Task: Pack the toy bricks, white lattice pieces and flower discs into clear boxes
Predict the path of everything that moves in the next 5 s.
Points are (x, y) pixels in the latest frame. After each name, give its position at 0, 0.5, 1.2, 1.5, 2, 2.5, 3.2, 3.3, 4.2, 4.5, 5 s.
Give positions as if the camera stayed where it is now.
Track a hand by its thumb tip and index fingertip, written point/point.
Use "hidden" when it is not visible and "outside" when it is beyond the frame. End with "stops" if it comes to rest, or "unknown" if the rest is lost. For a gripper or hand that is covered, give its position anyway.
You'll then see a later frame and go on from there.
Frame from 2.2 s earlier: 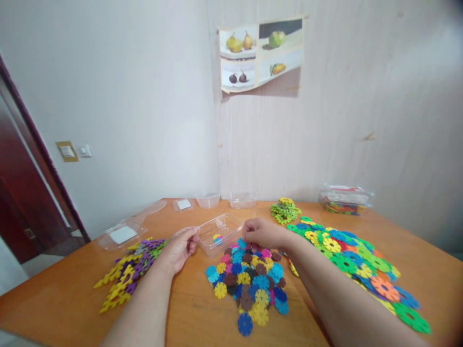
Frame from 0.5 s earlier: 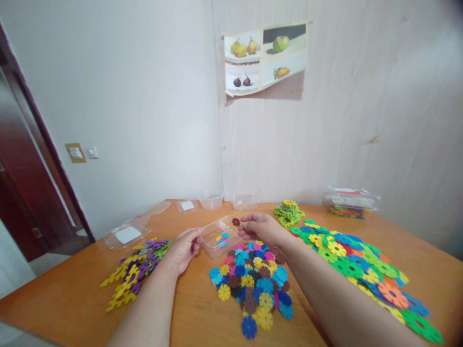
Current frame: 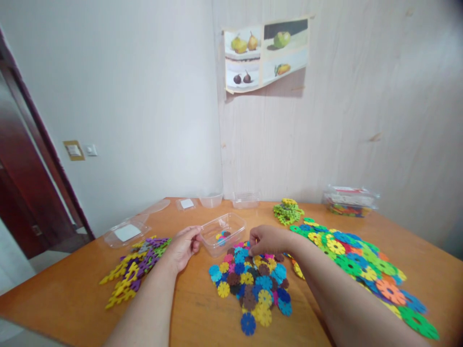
right hand: (253, 257)/(254, 250) (254, 264)/(254, 259) (243, 229)/(244, 227) (247, 242)/(248, 239) (252, 263)/(252, 257) (251, 260)/(251, 255) (240, 263)/(244, 257) (241, 275)/(245, 265) (234, 249)/(240, 247) (239, 243)/(242, 240) (246, 267)/(250, 260)

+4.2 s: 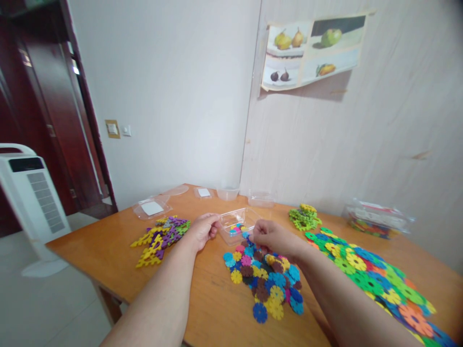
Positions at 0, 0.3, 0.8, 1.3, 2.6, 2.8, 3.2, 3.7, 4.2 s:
right hand: (251, 241)/(257, 240) (256, 236)/(259, 234) (258, 259)/(263, 254) (260, 240)/(260, 243) (260, 236)/(260, 236) (258, 228)/(256, 224) (260, 259)/(260, 251) (256, 236)/(259, 233) (250, 255)/(244, 248)

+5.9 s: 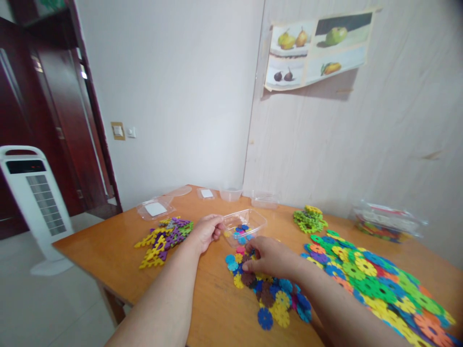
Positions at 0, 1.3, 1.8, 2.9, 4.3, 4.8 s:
white flower disc: hidden hidden (255, 257) (255, 257) (240, 227) (240, 226)
right hand: (247, 266)/(249, 258) (258, 257)/(258, 253) (257, 250)/(262, 248) (252, 235)/(255, 234) (263, 236)/(260, 232) (267, 233)/(272, 237)

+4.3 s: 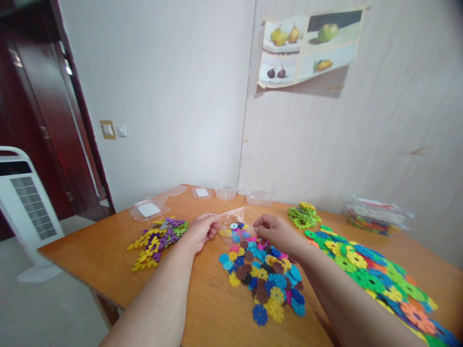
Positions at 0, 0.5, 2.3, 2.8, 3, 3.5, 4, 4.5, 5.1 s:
clear rectangular plastic box: (239, 226) (239, 223) (245, 219) (240, 214) stops
left hand: (220, 218)/(217, 221) (221, 218)/(219, 219) (218, 207)/(225, 218) (213, 209)/(213, 218) (223, 210)/(220, 224) (247, 229)/(246, 237) (244, 222)/(249, 227) (242, 221)/(247, 227) (237, 216)/(241, 224)
right hand: (258, 234)/(255, 230) (262, 230)/(266, 234) (260, 217)/(265, 218) (272, 224)/(269, 224) (274, 262)/(269, 247) (256, 309)/(248, 260) (245, 274)/(243, 244) (270, 266)/(264, 262) (272, 272)/(267, 262)

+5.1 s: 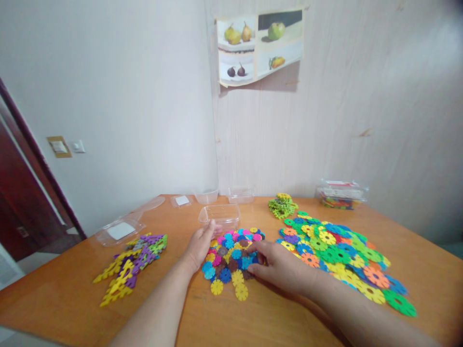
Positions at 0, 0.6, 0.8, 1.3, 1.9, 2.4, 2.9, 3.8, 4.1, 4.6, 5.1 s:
light blue flower disc: hidden hidden hidden hidden (252, 267) (252, 267) (270, 269) hidden hidden (267, 274) (267, 274)
right hand: (254, 269)/(249, 261) (256, 272)/(256, 266) (252, 272)/(256, 268) (251, 277)/(252, 265) (265, 280)/(267, 267) (255, 274)/(259, 267) (276, 279)/(278, 269) (246, 271)/(240, 262) (252, 266)/(249, 260) (266, 272)/(263, 262) (258, 264)/(257, 258)

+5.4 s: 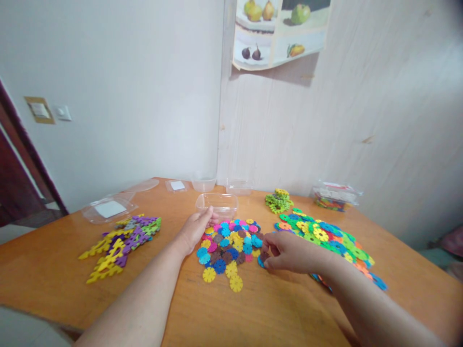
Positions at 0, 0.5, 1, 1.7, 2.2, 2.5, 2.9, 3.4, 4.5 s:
dark blue flower disc: hidden hidden (249, 245) (264, 257) (264, 259) stops
brown flower disc: hidden hidden hidden hidden hidden (228, 257) (257, 243) hidden hidden
right hand: (273, 266)/(269, 258) (236, 263)/(229, 252) (251, 252)/(247, 244) (267, 265)/(267, 258) (252, 258)/(249, 251) (231, 267)/(230, 263) (262, 250)/(258, 245) (262, 257)/(259, 250) (263, 259)/(258, 251)

